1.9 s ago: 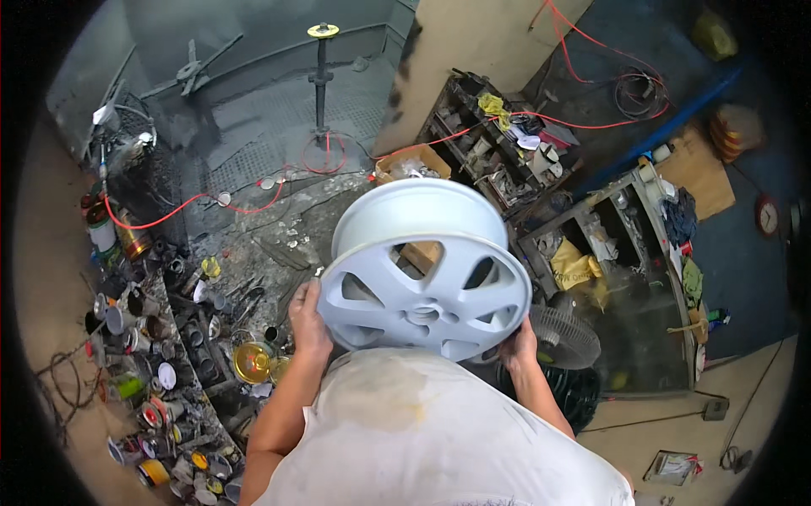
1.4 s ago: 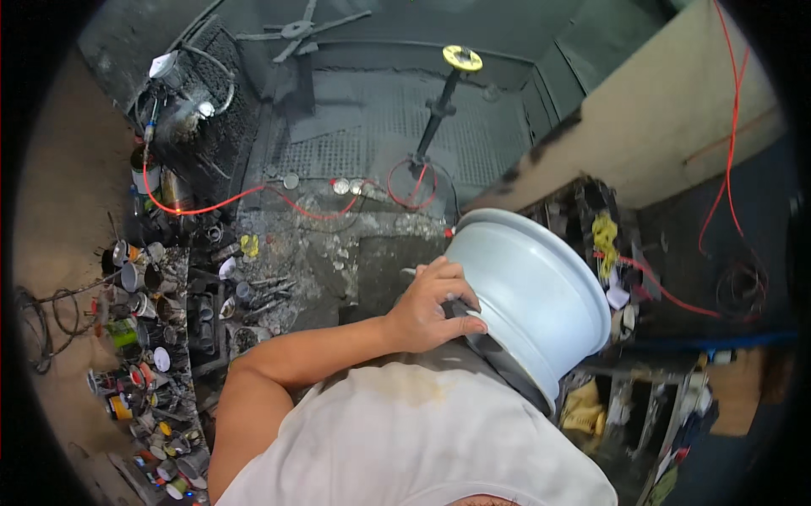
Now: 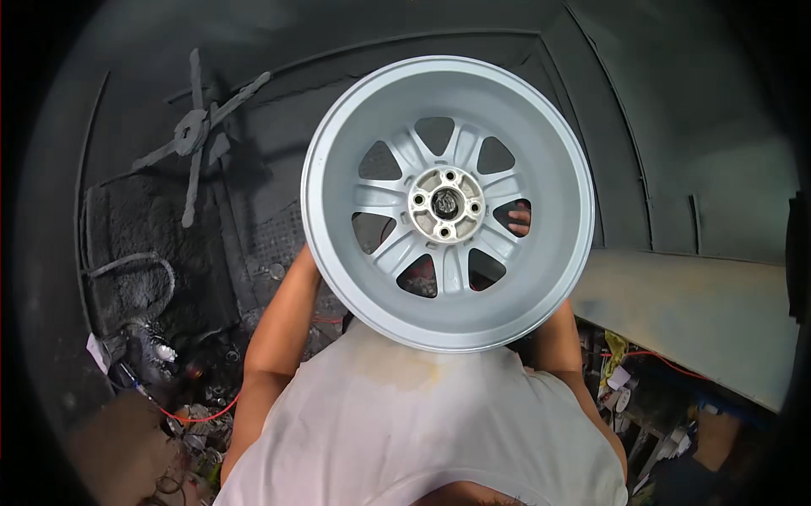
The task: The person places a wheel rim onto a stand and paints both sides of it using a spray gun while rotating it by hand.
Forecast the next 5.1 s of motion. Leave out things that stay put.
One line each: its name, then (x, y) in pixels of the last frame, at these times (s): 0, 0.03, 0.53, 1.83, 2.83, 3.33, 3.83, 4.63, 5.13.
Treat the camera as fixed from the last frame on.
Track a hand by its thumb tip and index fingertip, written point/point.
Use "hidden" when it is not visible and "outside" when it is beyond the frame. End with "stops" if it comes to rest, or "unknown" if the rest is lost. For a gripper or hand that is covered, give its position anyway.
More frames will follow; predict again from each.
silver-white alloy wheel rim: (446, 204) (447, 204) (453, 192) (453, 192) (453, 192) (453, 192) (453, 192) (453, 192) (465, 224)
metal spray gun with paper filter in its cup: (117, 367) (117, 367) (117, 367) (114, 361) (531, 384) (540, 430) (619, 380) (564, 472) (592, 469)
red air hose: (196, 421) (196, 421) (196, 421) (196, 421) (457, 456) (479, 471) (496, 435) (480, 410) (518, 460)
left hand: (315, 192)/(340, 189) (316, 194)/(341, 191) (374, 354)/(373, 342) (147, 375)/(145, 381) (480, 423)/(488, 405) (498, 427)/(496, 424) (489, 434)/(512, 410) (429, 444)/(429, 426) (424, 393)/(431, 365)
right hand: (531, 225)/(528, 227) (530, 226)/(527, 228) (458, 307)/(463, 301) (259, 387)/(257, 366) (494, 391)/(518, 354) (495, 436)/(514, 391) (555, 416)/(590, 357) (535, 469)/(554, 434) (567, 473)/(588, 443)

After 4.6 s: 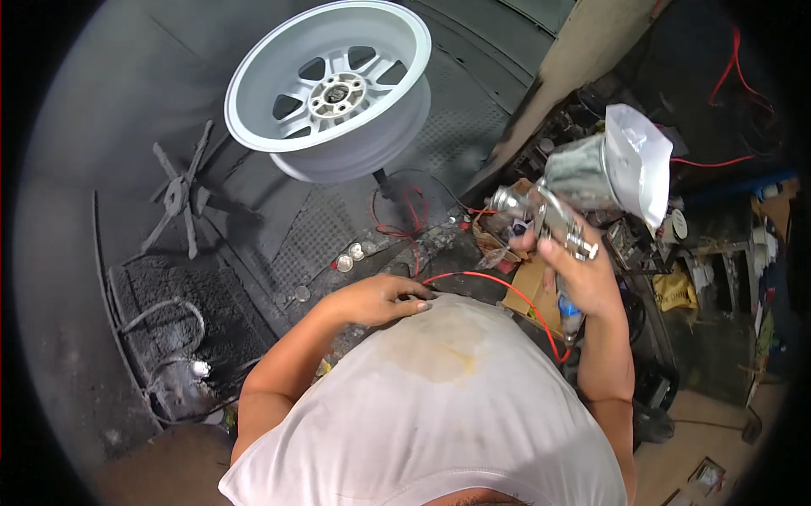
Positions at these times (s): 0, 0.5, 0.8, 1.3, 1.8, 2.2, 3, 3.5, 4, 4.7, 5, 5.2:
silver-white alloy wheel rim: (335, 92) (330, 93) (333, 90) (335, 90) (335, 90) (335, 90) (341, 85) (335, 86) (324, 83) (314, 78) (309, 84) (315, 90)
metal spray gun with paper filter in its cup: (568, 205) (619, 199) (580, 230) (569, 221) (549, 231) (524, 225) (541, 217) (583, 178) (509, 196) (535, 174) (532, 170) (539, 172)
red air hose: (501, 281) (541, 273) (474, 248) (520, 281) (508, 288) (501, 279) (485, 257) (519, 253) (454, 250) (488, 257) (484, 262) (486, 274)
left hand: (428, 308)/(430, 298) (335, 191)/(315, 151) (333, 177)/(318, 139) (526, 256)/(542, 240) (517, 268)/(538, 255) (502, 270)/(515, 246) (331, 170)/(314, 133) (262, 168)/(273, 145) (343, 168)/(325, 125) (264, 148)/(259, 112) (275, 185)/(266, 144) (212, 155)/(199, 135)
right hand: (541, 240)/(536, 196) (597, 230)/(593, 186) (556, 276)/(545, 229) (537, 245)/(540, 208) (516, 268)/(518, 235) (492, 272)/(484, 246) (519, 263)/(508, 224) (546, 199)/(552, 169) (476, 233)/(472, 195) (501, 203)/(507, 171) stops

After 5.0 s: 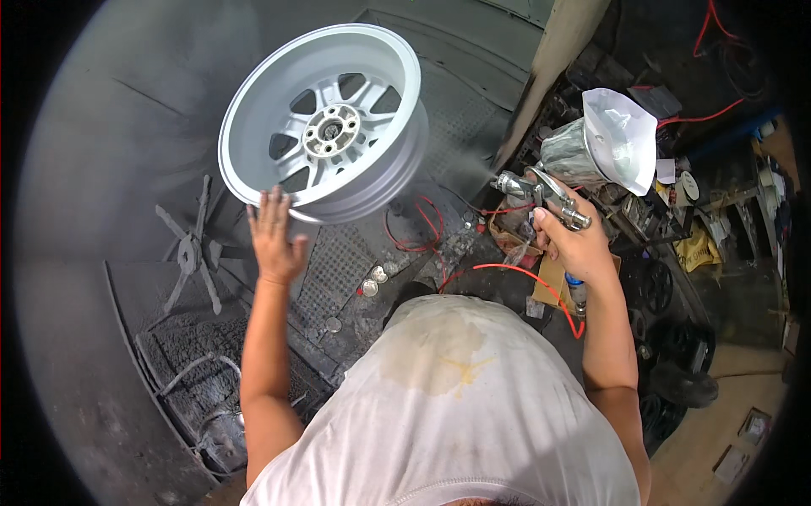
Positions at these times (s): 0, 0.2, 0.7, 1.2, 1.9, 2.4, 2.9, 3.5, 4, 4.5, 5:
silver-white alloy wheel rim: (326, 125) (328, 129) (310, 151) (310, 151) (272, 137) (294, 129) (296, 130) (296, 130) (288, 132) (285, 134) (298, 133)
metal spray gun with paper filter in its cup: (561, 177) (568, 177) (570, 163) (545, 172) (225, 62) outside outside (342, 95) (264, 54) (304, 7) (368, 25)
red air hose: (528, 272) (534, 285) (543, 280) (519, 267) (270, 166) (436, 125) (484, 117) (323, 169) (356, 145) (424, 123) (449, 122)
left hand: (305, 233)/(286, 192) (227, 211)/(209, 192) (431, 373)/(435, 348) (291, 270)/(318, 259) (245, 196)/(280, 177) (285, 212)/(291, 194) (409, 267)/(420, 257) (376, 267)/(386, 258) (352, 230)/(358, 221) (332, 238)/(338, 223) (318, 236)/(320, 223)
right hand: (536, 213)/(534, 180) (540, 214)/(538, 178) (541, 211)/(535, 172) (525, 221)/(514, 172) (225, 107)/(238, 90) outside (434, 15)/(432, 8) (354, 147)/(337, 123) (263, 101)/(254, 80) (300, 46)/(302, 26) (377, 58)/(385, 55)

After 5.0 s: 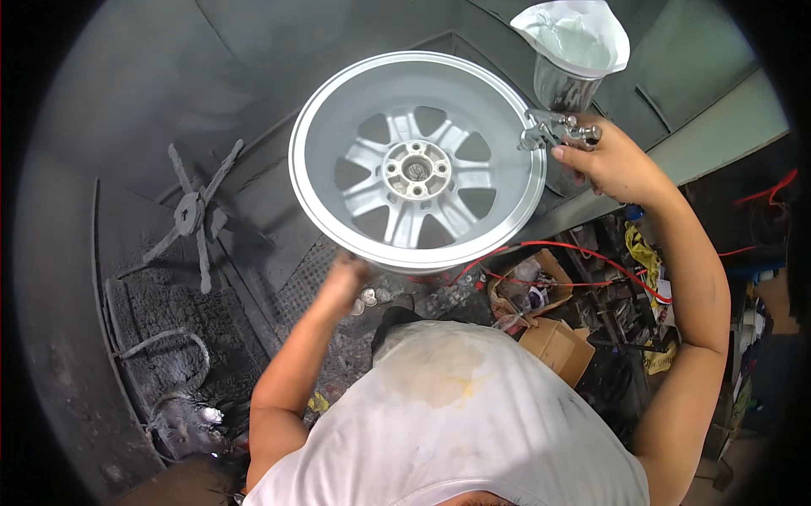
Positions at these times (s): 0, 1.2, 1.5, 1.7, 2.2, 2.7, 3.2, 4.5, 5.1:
metal spray gun with paper filter in its cup: (561, 109) (549, 139) (525, 171) (469, 151) (556, 117) (511, 168) (525, 151) (613, 109) (569, 289)
red air hose: (589, 253) (591, 248) (473, 260) (580, 278) (585, 259) hidden hidden (582, 268) (552, 332)
left hand: (365, 267)/(367, 249) (372, 276)/(379, 258) (389, 300)/(393, 278) (339, 252)/(345, 242) (370, 275)/(373, 259) (418, 308)/(425, 291) (402, 303)/(403, 285) (396, 283)/(401, 267) (438, 296)/(437, 278)
right hand: (557, 152)/(555, 147) (545, 191)/(529, 170) (523, 238)/(503, 201) (478, 220)/(462, 180) (555, 161)/(554, 135) (484, 238)/(465, 202) (475, 201)/(462, 161) (573, 140)/(572, 102) (541, 303)/(541, 277)

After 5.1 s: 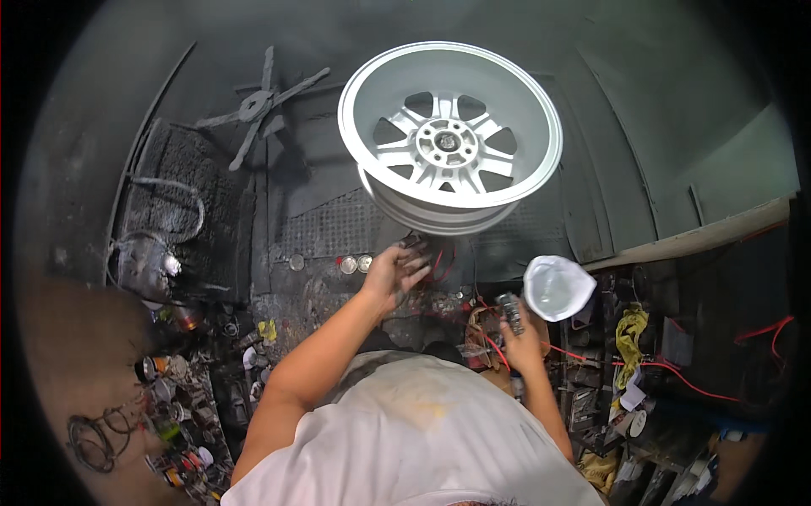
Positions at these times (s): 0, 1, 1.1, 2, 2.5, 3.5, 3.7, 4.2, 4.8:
silver-white alloy wheel rim: (447, 139) (447, 139) (447, 139) (447, 139) (447, 139) (464, 116) (474, 81) (444, 127) (446, 172)
metal spray gun with paper filter in its cup: (528, 306) (142, 232) (140, 240) (116, 256) stops
red air hose: (494, 345) (168, 363) (167, 369) (181, 334) stops
left hand: (407, 254)/(417, 244) (309, 456)/(309, 454) (315, 457)/(313, 454) (230, 365)/(230, 358) (274, 203)/(280, 191) (535, 61)/(521, 54) outside (318, 89)/(353, 107) (372, 190)/(380, 202)
right hand: (502, 323)/(514, 299) (133, 244)/(142, 243) (127, 242)/(137, 242) (181, 302)/(182, 287) (353, 250)/(338, 265) (351, 207)/(338, 202) (357, 199)/(337, 201) (521, 175)/(502, 176) (520, 225)/(507, 232)

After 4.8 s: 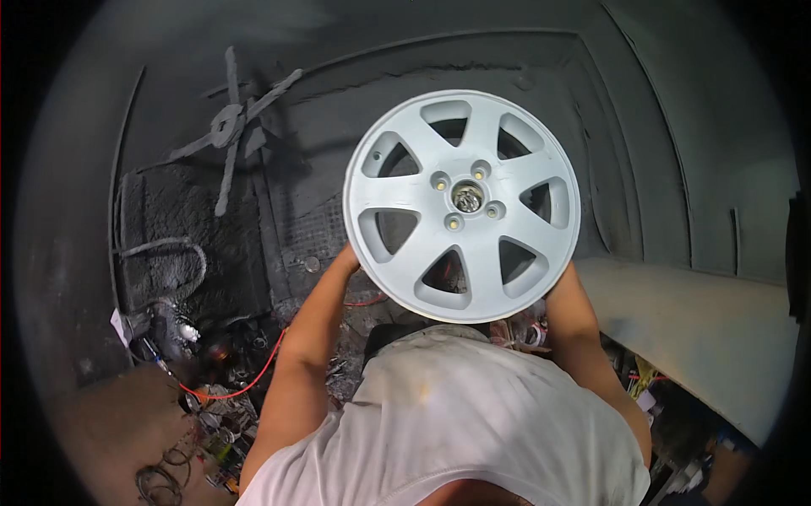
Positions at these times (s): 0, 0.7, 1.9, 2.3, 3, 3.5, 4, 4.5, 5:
silver-white alloy wheel rim: (464, 204) (471, 213) (471, 213) (471, 213) (479, 210) (474, 189) (460, 200) (484, 239) (485, 238)
metal spray gun with paper filter in its cup: (137, 339) (142, 325) (339, 378) (570, 416) (516, 505) (534, 496) (543, 487) (546, 480) (549, 470)
red air hose: (231, 395) (231, 395) (336, 430) (455, 452) (471, 451) (480, 450) (490, 440) (493, 441) (495, 444)
left hand: (376, 218)/(388, 222) (172, 354)/(165, 362) (333, 433)/(360, 418) (389, 421)/(402, 396) (401, 300)/(432, 280) (330, 182)/(366, 155) (340, 257)/(369, 244) (428, 327)/(442, 312) (431, 325)/(441, 310)
right hand: (549, 236)/(535, 241) (426, 294)/(434, 303) (350, 354)/(361, 312) (536, 386)/(565, 357) (479, 463)/(495, 438) (500, 446)/(516, 424) (512, 438)/(527, 416) (517, 433)/(533, 410) (522, 425)/(540, 404)

